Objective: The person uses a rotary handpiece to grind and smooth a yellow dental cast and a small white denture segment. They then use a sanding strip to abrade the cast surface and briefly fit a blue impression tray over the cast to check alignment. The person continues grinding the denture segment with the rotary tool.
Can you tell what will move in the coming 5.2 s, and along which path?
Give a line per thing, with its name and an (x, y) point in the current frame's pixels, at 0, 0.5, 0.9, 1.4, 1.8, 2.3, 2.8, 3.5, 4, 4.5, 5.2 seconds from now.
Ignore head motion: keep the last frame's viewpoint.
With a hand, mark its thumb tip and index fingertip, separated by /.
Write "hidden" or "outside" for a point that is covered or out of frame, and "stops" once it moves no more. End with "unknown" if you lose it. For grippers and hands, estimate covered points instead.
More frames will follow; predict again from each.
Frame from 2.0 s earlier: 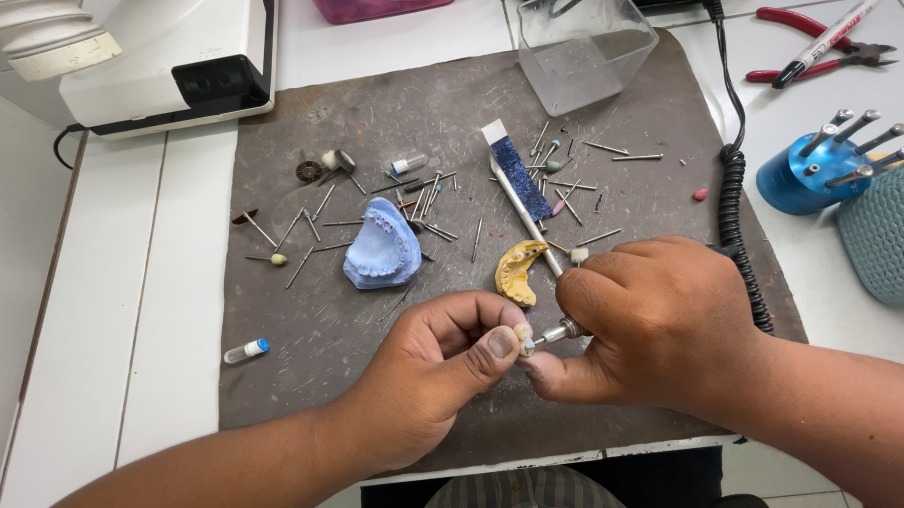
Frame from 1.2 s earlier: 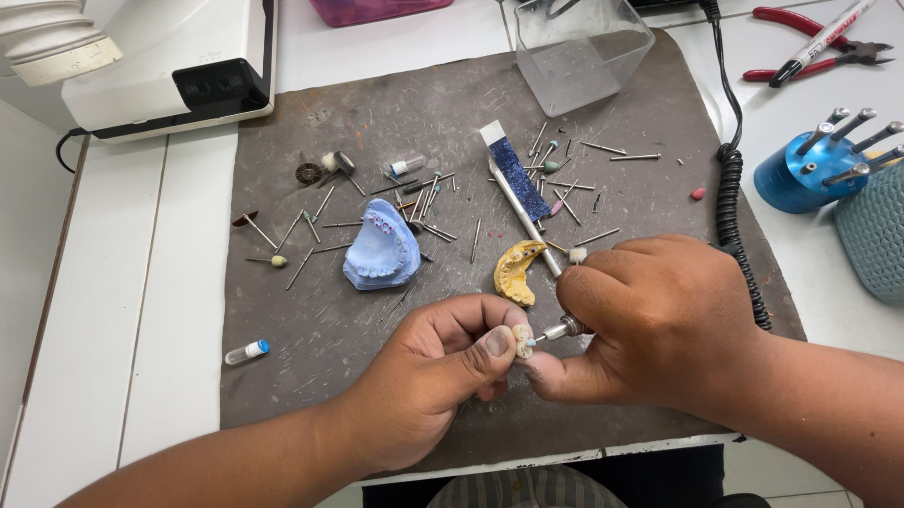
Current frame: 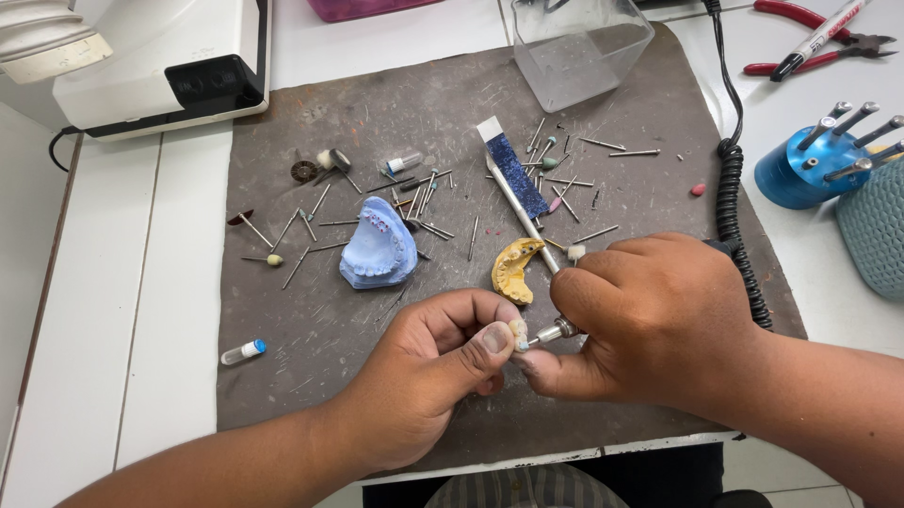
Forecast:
small white denture segment: (518, 332) (516, 328) (514, 325) (516, 327) (523, 340) (520, 338) (512, 321) (531, 347) (526, 352) stops
corded rotary handpiece: (564, 327) (562, 321) (562, 320) (563, 317) (568, 328) (565, 328) (593, 349) (608, 380) (604, 368) (582, 321) (577, 327)
left hand: (504, 331)/(520, 342) (504, 329)/(517, 339) (503, 326)/(517, 333) (504, 328)/(515, 332) (505, 333)/(529, 337) (507, 333)/(523, 339) (497, 321)/(511, 319) (508, 336)/(535, 334) (507, 354)/(528, 336) stops
right hand: (520, 354)/(592, 316) (526, 348)/(593, 310) (526, 345)/(592, 310) (524, 346)/(594, 309) (527, 351)/(597, 315) (522, 354)/(594, 313) (521, 361)/(567, 309) (540, 366)/(555, 328) (542, 352)/(564, 315) (529, 377)/(603, 315) (527, 379)/(600, 317)

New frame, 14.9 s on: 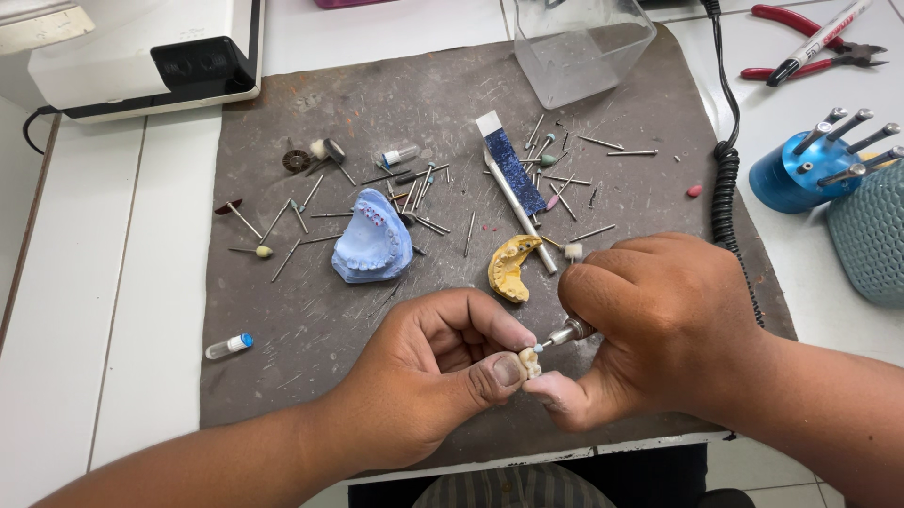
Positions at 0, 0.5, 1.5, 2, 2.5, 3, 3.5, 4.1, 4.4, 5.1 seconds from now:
left hand: (515, 368)/(523, 352) (513, 369)/(523, 350) (517, 369)/(523, 352) (517, 369)/(523, 352) (513, 371)/(519, 356) (511, 368)/(518, 353) (505, 355)/(512, 349) (500, 343)/(514, 346) stops
right hand: (524, 380)/(611, 324) (525, 378)/(611, 325) (523, 380)/(613, 327) (524, 378)/(610, 328) (524, 378)/(600, 324) (522, 377)/(602, 325) (514, 385)/(602, 324) (543, 356)/(601, 315) (539, 354)/(602, 318) (532, 350)/(601, 318)

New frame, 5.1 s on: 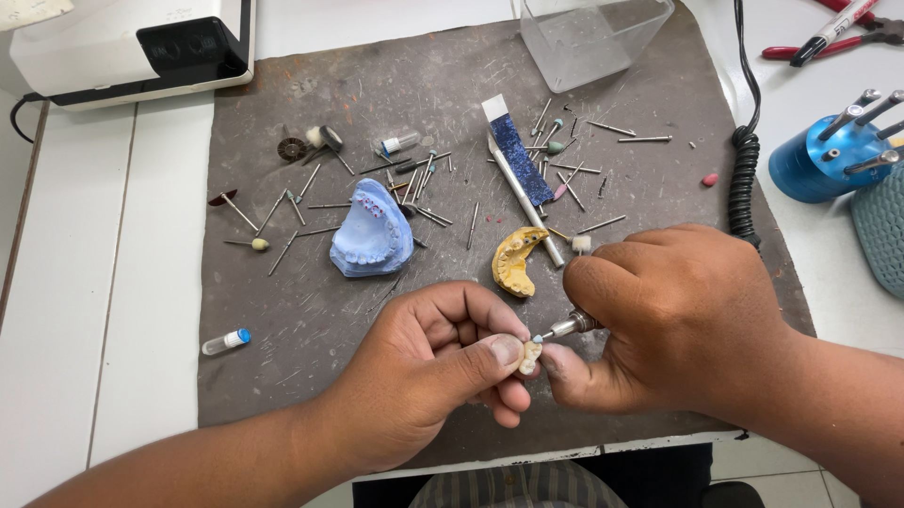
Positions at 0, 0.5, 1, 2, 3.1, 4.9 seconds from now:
small white denture segment: (530, 357) (528, 361) (526, 364) (517, 318) (522, 335) (460, 276)
corded rotary handpiece: (579, 322) (578, 323) (577, 326) (596, 345) (597, 318) (586, 255)
left hand: (506, 342)/(518, 343) (506, 345)/(517, 346) (507, 347)/(515, 347) (500, 323)/(528, 302) (509, 359)/(520, 322) (449, 304)/(439, 286)
right hand: (539, 348)/(611, 315) (537, 353)/(613, 317) (537, 355)/(615, 319) (539, 355)/(558, 288) (535, 352)/(609, 312) (544, 305)/(603, 265)

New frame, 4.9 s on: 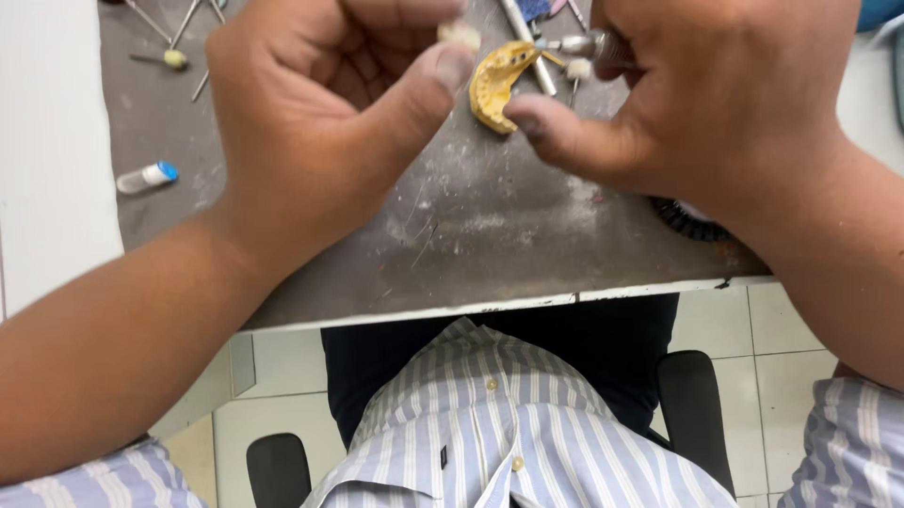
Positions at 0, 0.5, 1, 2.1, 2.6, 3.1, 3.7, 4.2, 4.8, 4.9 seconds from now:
small white denture segment: (459, 35) hidden hidden (440, 54) (443, 41) (487, 95) (500, 111) (508, 113) stops
corded rotary handpiece: (607, 47) (643, 43) (677, 39) (602, 44) (631, 33) (616, 84) (613, 88) (610, 95) (604, 101) (604, 101)
right hand: (551, 116)/(624, 64) (583, 95)/(630, 66) (581, 100)/(655, 75) (543, 109)/(625, 67) (543, 97)/(641, 43) (543, 144)/(634, 80) (537, 147)/(631, 88) (533, 147)/(624, 91) stops

